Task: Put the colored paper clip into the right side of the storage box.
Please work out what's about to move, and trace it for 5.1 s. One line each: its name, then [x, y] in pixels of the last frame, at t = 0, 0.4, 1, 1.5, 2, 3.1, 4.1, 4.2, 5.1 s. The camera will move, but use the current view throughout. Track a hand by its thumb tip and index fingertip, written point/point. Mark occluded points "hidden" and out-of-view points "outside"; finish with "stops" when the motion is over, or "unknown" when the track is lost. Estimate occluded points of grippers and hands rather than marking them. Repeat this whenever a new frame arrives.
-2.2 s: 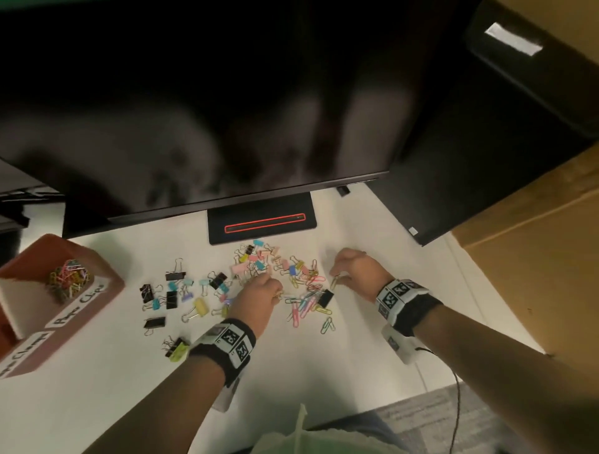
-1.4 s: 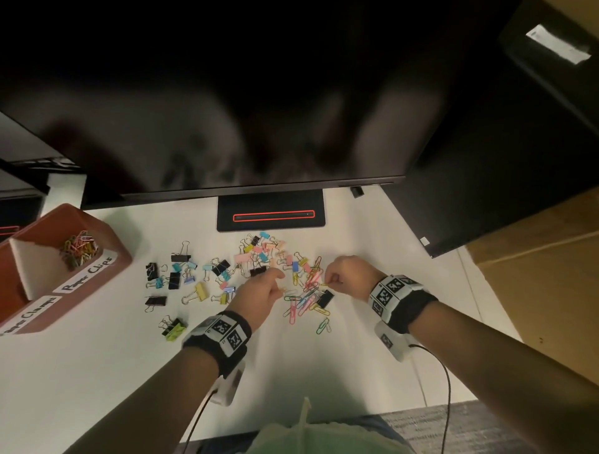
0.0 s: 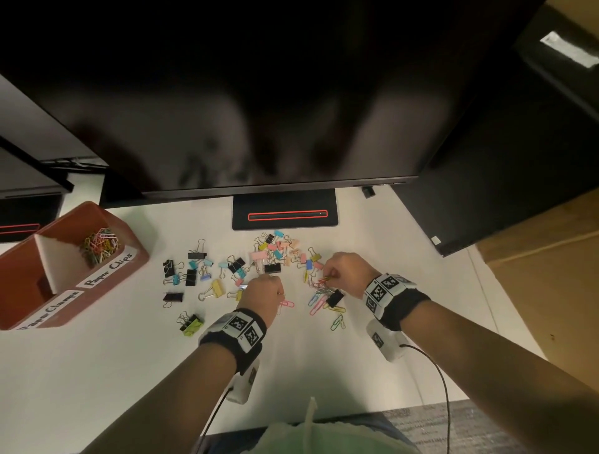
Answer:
large black binder clip: [334, 299] [334, 299] [334, 299] [334, 299] [334, 293] [369, 260] stops
bunch of pink paper clips: [285, 303] [231, 272] [59, 245] hidden hidden hidden hidden hidden hidden
bunch of colored paper clips: [324, 278] [267, 251] [63, 235] hidden hidden hidden hidden hidden hidden
bunch of colored paper clips: hidden hidden hidden hidden hidden hidden [319, 287] [321, 289] [307, 298]
bunch of colored paper clips: hidden hidden hidden hidden hidden hidden [348, 279] [346, 279] [334, 289]
left hand: [282, 289]/[280, 289] [221, 269]/[223, 269] [51, 242]/[62, 234] [224, 268]/[229, 262] [285, 307]/[279, 298] [312, 281]/[308, 282] [320, 293]/[320, 278] [321, 291]/[321, 278] [305, 299]/[305, 288]
right hand: [325, 282]/[324, 276] [270, 254]/[269, 248] [62, 234]/[59, 223] [296, 279]/[300, 261] [332, 306]/[328, 290] [329, 310]/[323, 268] [353, 287]/[344, 272] [352, 286]/[345, 275] [344, 326]/[346, 323]

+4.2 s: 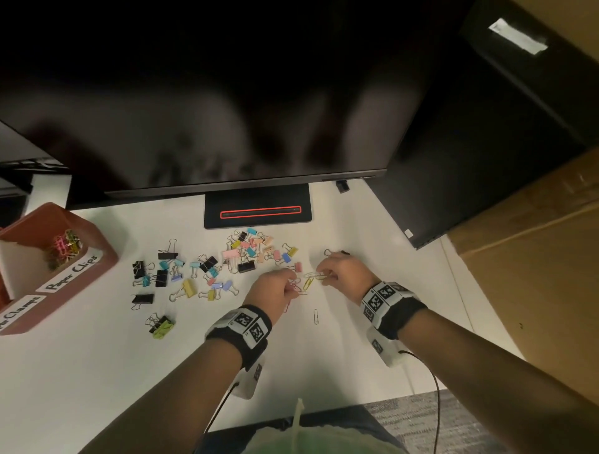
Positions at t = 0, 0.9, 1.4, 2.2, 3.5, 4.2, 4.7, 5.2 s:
bunch of colored paper clips: [295, 286] [279, 295] [282, 295] [231, 266] hidden hidden hidden hidden
bunch of colored paper clips: [320, 275] [308, 285] [300, 291] [286, 265] hidden hidden hidden hidden
pink paper clip: hidden hidden hidden [300, 285] [300, 285] [285, 292] [281, 291] [293, 285]
yellow paper clip: hidden hidden hidden [319, 291] hidden [306, 286] [309, 292] [318, 288]
left hand: [295, 288]/[295, 275] [277, 296]/[278, 285] [276, 296]/[275, 294] [237, 266]/[243, 262] [249, 278]/[254, 267] [283, 291]/[282, 288] [280, 286]/[277, 286] [290, 282]/[292, 279]
right hand: [325, 281]/[319, 271] [317, 322]/[320, 319] [313, 309]/[315, 310] [290, 268]/[293, 266] [318, 281]/[305, 276] [316, 291]/[308, 285] [315, 293]/[312, 290] [323, 289]/[319, 286]

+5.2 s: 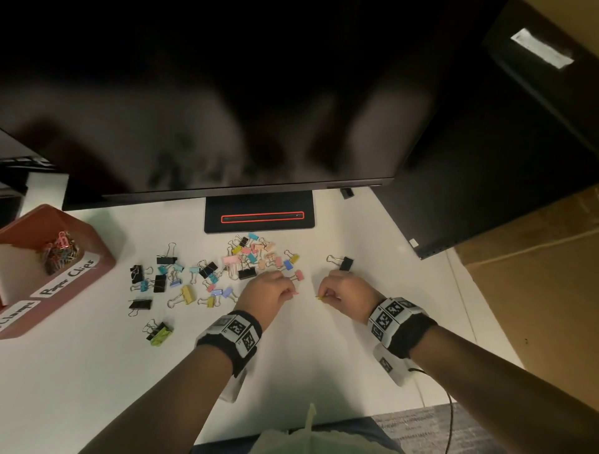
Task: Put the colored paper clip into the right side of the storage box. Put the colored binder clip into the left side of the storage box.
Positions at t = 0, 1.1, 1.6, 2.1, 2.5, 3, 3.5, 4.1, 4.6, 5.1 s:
black binder clip: [141, 304] [141, 304] [141, 304] [141, 304] [141, 304] [141, 304] [141, 304] [141, 304] [137, 312] outside
bunch of black binder clips: hidden hidden hidden hidden hidden hidden hidden hidden [168, 287] [72, 290]
pink paper clip: [294, 293] [273, 297] [243, 303] [159, 281] hidden hidden hidden hidden hidden hidden
yellow paper clip: [320, 298] [298, 294] hidden hidden hidden hidden hidden hidden hidden hidden
left hand: [291, 291]/[293, 287] [266, 295]/[266, 291] [232, 302]/[236, 303] [152, 286]/[155, 281] [167, 308]/[175, 283] [144, 304]/[144, 266] [87, 283]/[92, 265] [30, 270]/[38, 253] [124, 319]/[131, 312] outside
right hand: [325, 298]/[320, 294] [303, 292]/[303, 290] [287, 306]/[289, 307] [225, 301]/[228, 302] [209, 306]/[211, 308] [225, 272]/[227, 272] [185, 289]/[183, 286] [85, 249]/[95, 235] [161, 299]/[160, 281] [70, 307]/[56, 291]

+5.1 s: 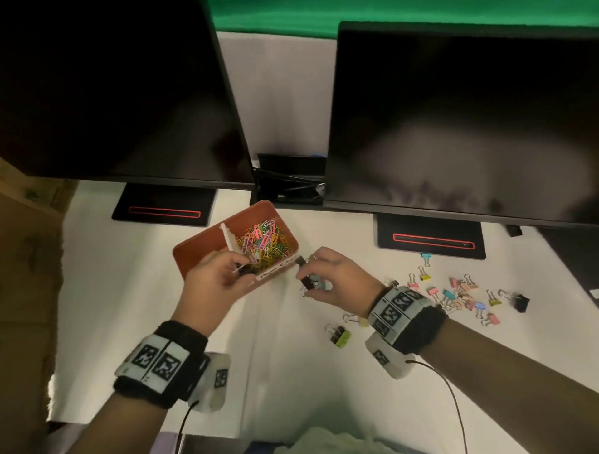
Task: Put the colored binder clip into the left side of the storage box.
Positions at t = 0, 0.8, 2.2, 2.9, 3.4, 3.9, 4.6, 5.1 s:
lime and black binder clips: [340, 336] [340, 336] [201, 261] hidden hidden hidden hidden hidden
large yellow binder clip: [363, 321] [363, 321] [225, 269] hidden hidden hidden hidden hidden
bunch of black binder clips: [310, 279] [205, 274] hidden hidden hidden hidden hidden hidden
black and teal binder clips: [319, 277] [319, 277] [319, 277] [319, 277] [316, 290] [301, 305] [287, 304] hidden
bunch of mixed binder clips: hidden hidden hidden [368, 310] [366, 302] [334, 283] [333, 304] [212, 267]
left hand: [254, 279]/[251, 265] [323, 322]/[324, 294] [199, 267]/[196, 248] [330, 300]/[334, 268] [325, 296]/[324, 277] [312, 311]/[308, 305] [300, 315]/[300, 304] [193, 245]/[205, 244]
right hand: [307, 294]/[296, 277] [355, 313]/[346, 283] [222, 284]/[211, 259] [377, 325]/[362, 293] [360, 311]/[359, 305] [332, 292]/[325, 279] [332, 305]/[331, 304] [202, 272]/[205, 247]

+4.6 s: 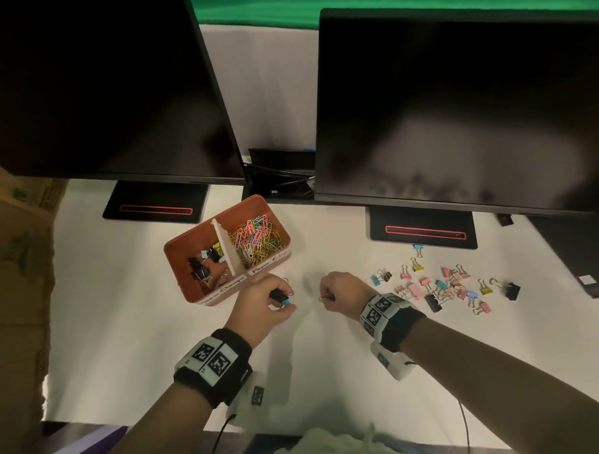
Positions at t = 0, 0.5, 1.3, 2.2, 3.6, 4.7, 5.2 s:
bunch of mixed binder clips: [327, 297] [203, 262] hidden hidden hidden hidden hidden
small yellow binder clip: hidden hidden [384, 305] [354, 294] [345, 295] [218, 265] hidden
bunch of small binder clips: hidden hidden hidden [393, 283] [393, 292] [271, 251] hidden
left hand: [292, 308]/[292, 297] [183, 241]/[196, 239] [389, 315]/[381, 267] [358, 299]/[355, 292] [351, 298]/[348, 298] [237, 271]/[238, 254] [385, 307]/[386, 291]
right hand: [326, 298]/[325, 297] [193, 268]/[196, 243] [397, 314]/[389, 268] [388, 292]/[386, 285] [391, 303]/[392, 297] [267, 258]/[265, 249] [437, 326]/[429, 294]

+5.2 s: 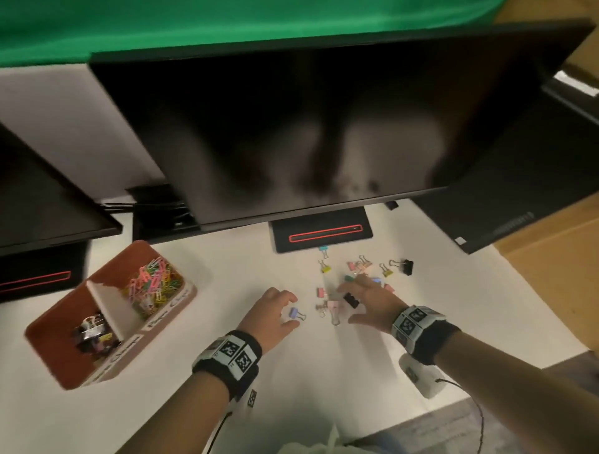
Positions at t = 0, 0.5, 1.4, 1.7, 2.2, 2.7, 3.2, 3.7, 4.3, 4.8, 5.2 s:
blue binder clip: [294, 313] [298, 315] [306, 307] [314, 290] [312, 292] [304, 301] [161, 319] hidden hidden hidden hidden
black and pink binder clips: [351, 300] [356, 296] [345, 306] [346, 292] [339, 284] [336, 295] [228, 306] [64, 337] hidden hidden hidden
left hand: [297, 320]/[297, 303] [299, 318]/[302, 318] [312, 307]/[312, 303] [322, 290]/[326, 273] [318, 292]/[320, 288] [308, 302]/[308, 297] [178, 322]/[177, 324] [12, 321]/[48, 318] [301, 285]/[299, 266] [321, 285]/[328, 272] [326, 277]/[327, 255]
right hand: [350, 321]/[339, 292] [353, 303]/[348, 298] [342, 311]/[340, 302] [347, 294]/[335, 281] [340, 283]/[336, 282] [336, 293]/[335, 290] [224, 313]/[221, 311] [60, 350]/[55, 320] [344, 284]/[342, 261] [363, 287]/[349, 261] [357, 278]/[352, 273]

